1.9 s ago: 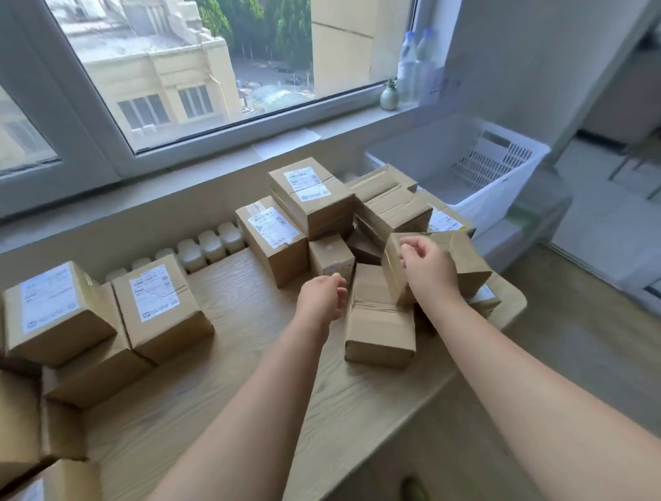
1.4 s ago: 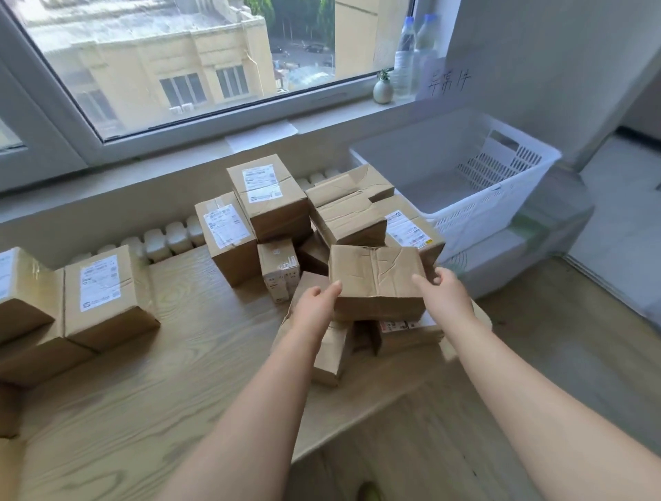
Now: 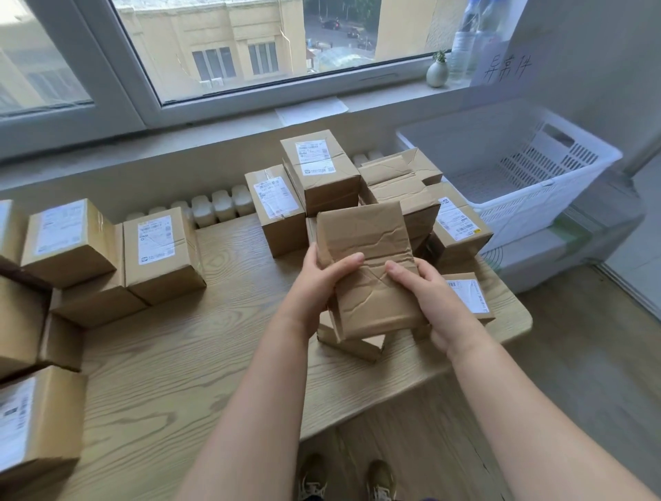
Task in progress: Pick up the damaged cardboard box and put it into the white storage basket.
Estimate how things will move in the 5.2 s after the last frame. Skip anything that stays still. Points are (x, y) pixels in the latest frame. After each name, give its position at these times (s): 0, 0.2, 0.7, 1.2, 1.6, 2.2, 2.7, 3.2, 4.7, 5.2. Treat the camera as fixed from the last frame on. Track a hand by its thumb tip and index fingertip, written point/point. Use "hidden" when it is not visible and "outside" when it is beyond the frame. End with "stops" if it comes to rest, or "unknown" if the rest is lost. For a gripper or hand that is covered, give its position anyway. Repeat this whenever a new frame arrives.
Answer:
crumpled cardboard box with yellow-marked label: (367, 269) (365, 262) (354, 247) (351, 219) (369, 215) (370, 220) (370, 217) (379, 216) (387, 207) (389, 224)
left hand: (367, 259)/(347, 242) (357, 254)/(347, 233) (343, 235)/(340, 219) (329, 185)/(319, 194) (365, 199)/(357, 188) (360, 209)/(361, 195) (361, 206)/(365, 195) (335, 172)/(341, 178) (369, 176)/(353, 169) (382, 205)/(374, 183)
right hand: (386, 266)/(385, 260) (377, 263)/(377, 252) (391, 240)/(370, 241) (378, 222)/(395, 191) (381, 201)/(380, 195) (378, 216)/(364, 217) (402, 193)/(376, 202) (408, 223)/(412, 200) (423, 201)/(413, 194) (394, 212)/(380, 202)

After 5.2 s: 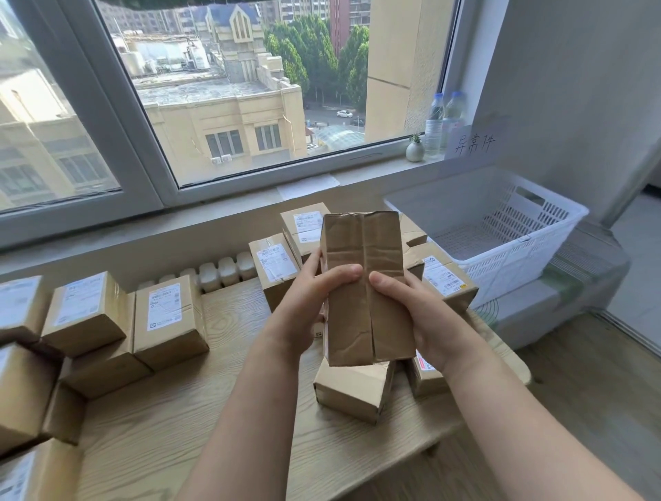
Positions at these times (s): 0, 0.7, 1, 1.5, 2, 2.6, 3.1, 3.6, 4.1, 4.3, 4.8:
crumpled cardboard box with yellow-marked label: (366, 288) (361, 290) (354, 283) (360, 283) (362, 281) (351, 287) (364, 289) (371, 276) (365, 285) (377, 274) (379, 275)
left hand: (361, 271)/(356, 253) (366, 276)/(328, 237) (318, 232)/(333, 244) (351, 258)/(339, 245) (354, 264)/(345, 250) (312, 248)/(331, 245) (318, 230)/(335, 243) (352, 269)/(357, 239) (316, 246)/(338, 258) (356, 250)/(360, 249) (365, 258)/(372, 257)
right hand: (370, 277)/(361, 268) (373, 284)/(368, 263) (382, 301)/(378, 263) (377, 261)/(364, 257) (373, 269)/(366, 262) (342, 307)/(360, 253) (363, 288)/(401, 224) (416, 239)/(399, 243) (385, 282)/(394, 237) (406, 259)/(394, 248) (388, 272)/(387, 267)

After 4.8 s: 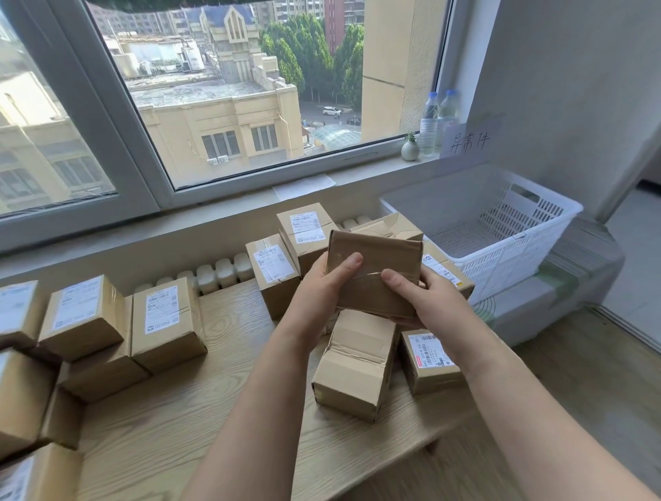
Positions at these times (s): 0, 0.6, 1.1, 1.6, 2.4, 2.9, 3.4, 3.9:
crumpled cardboard box with yellow-marked label: (374, 275) (384, 281) (361, 290) (345, 249) (374, 287) (373, 281) (375, 281) (459, 300)
left hand: (360, 258)/(367, 257) (355, 257)/(349, 256) (289, 246)/(311, 258) (294, 256)/(308, 261) (336, 257)/(341, 263) (358, 263)/(362, 253) (362, 261)/(364, 253) (432, 268)/(456, 277)
right hand: (383, 271)/(382, 266) (415, 246)/(396, 259) (422, 273)/(394, 273) (390, 261)/(376, 276) (398, 263)/(377, 263) (385, 277)/(382, 259) (389, 267)/(389, 261) (479, 310)/(478, 302)

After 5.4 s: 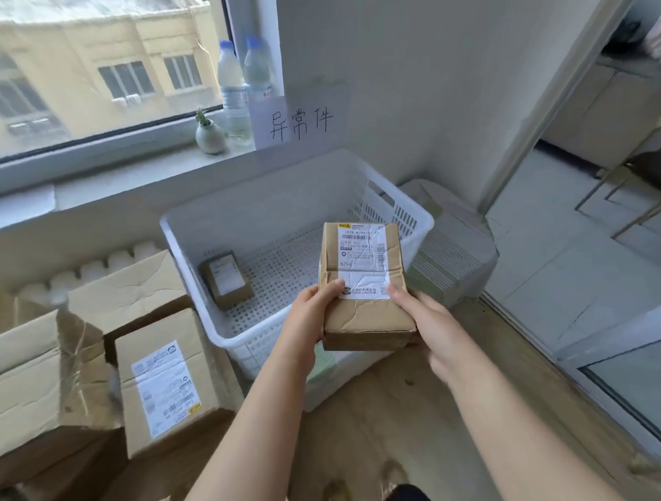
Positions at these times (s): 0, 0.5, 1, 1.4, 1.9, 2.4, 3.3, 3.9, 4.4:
crumpled cardboard box with yellow-marked label: (365, 284) (311, 217) (276, 237) (264, 250) (259, 258) stops
left hand: (343, 280)/(342, 286) (299, 226)/(298, 230) (266, 244)/(262, 254) (256, 258)/(244, 265) (250, 273)/(239, 268) (251, 276)/(233, 266) (251, 304)/(227, 284) outside outside
right hand: (387, 285)/(383, 285) (325, 210)/(326, 221) (286, 231)/(289, 240) (277, 251)/(278, 257) (271, 257)/(277, 257) (269, 253)/(280, 251) (282, 262)/(277, 258) (135, 479)/(129, 454) outside

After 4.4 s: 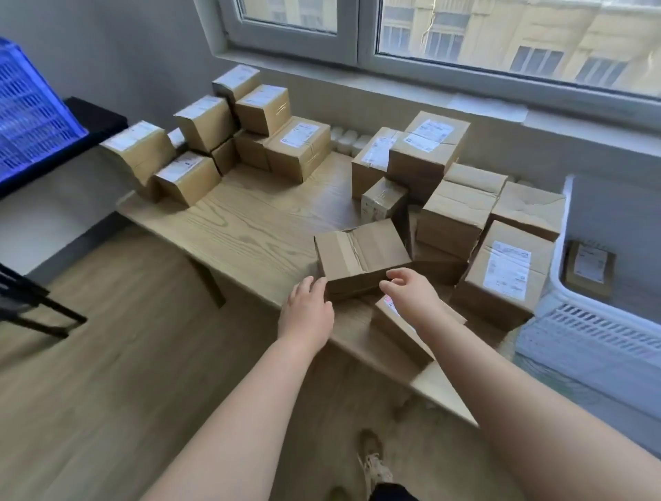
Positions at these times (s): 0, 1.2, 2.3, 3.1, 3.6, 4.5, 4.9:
creased cardboard box with red-marked label: (362, 258) (353, 259) (336, 265) stops
left hand: (326, 298)/(321, 274) (332, 245)/(326, 246) (321, 254)/(322, 252) (336, 229)/(338, 238) (335, 248)/(338, 240) (328, 247)/(332, 243) (314, 244)/(315, 243)
right hand: (384, 283)/(386, 273) (357, 268)/(372, 267) (356, 257)/(358, 278) (347, 244)/(351, 257) (347, 249)/(349, 265) (348, 251)/(347, 262) (349, 266)/(357, 274)

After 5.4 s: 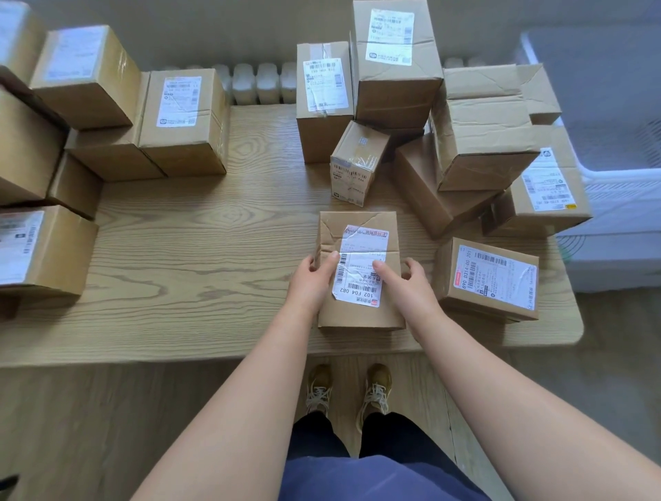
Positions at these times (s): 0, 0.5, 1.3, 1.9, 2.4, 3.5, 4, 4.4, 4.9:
creased cardboard box with red-marked label: (359, 270) (360, 271) (347, 266) (364, 264) (354, 268) (363, 247) (364, 235) stops
left hand: (343, 250)/(327, 259) (341, 258)/(332, 261) (325, 261)/(328, 277) (331, 225)/(330, 227) (347, 245)/(336, 234) (321, 176)/(343, 204) (330, 227)/(340, 221) (366, 200)/(352, 211) (357, 208)/(355, 213)
right hand: (375, 258)/(405, 254) (374, 267)/(380, 263) (388, 245)/(384, 260) (373, 241)/(392, 238) (359, 247)/(376, 251) (414, 189)/(382, 219) (394, 218)/(387, 232) (372, 214)/(376, 226) (374, 213)/(379, 222)

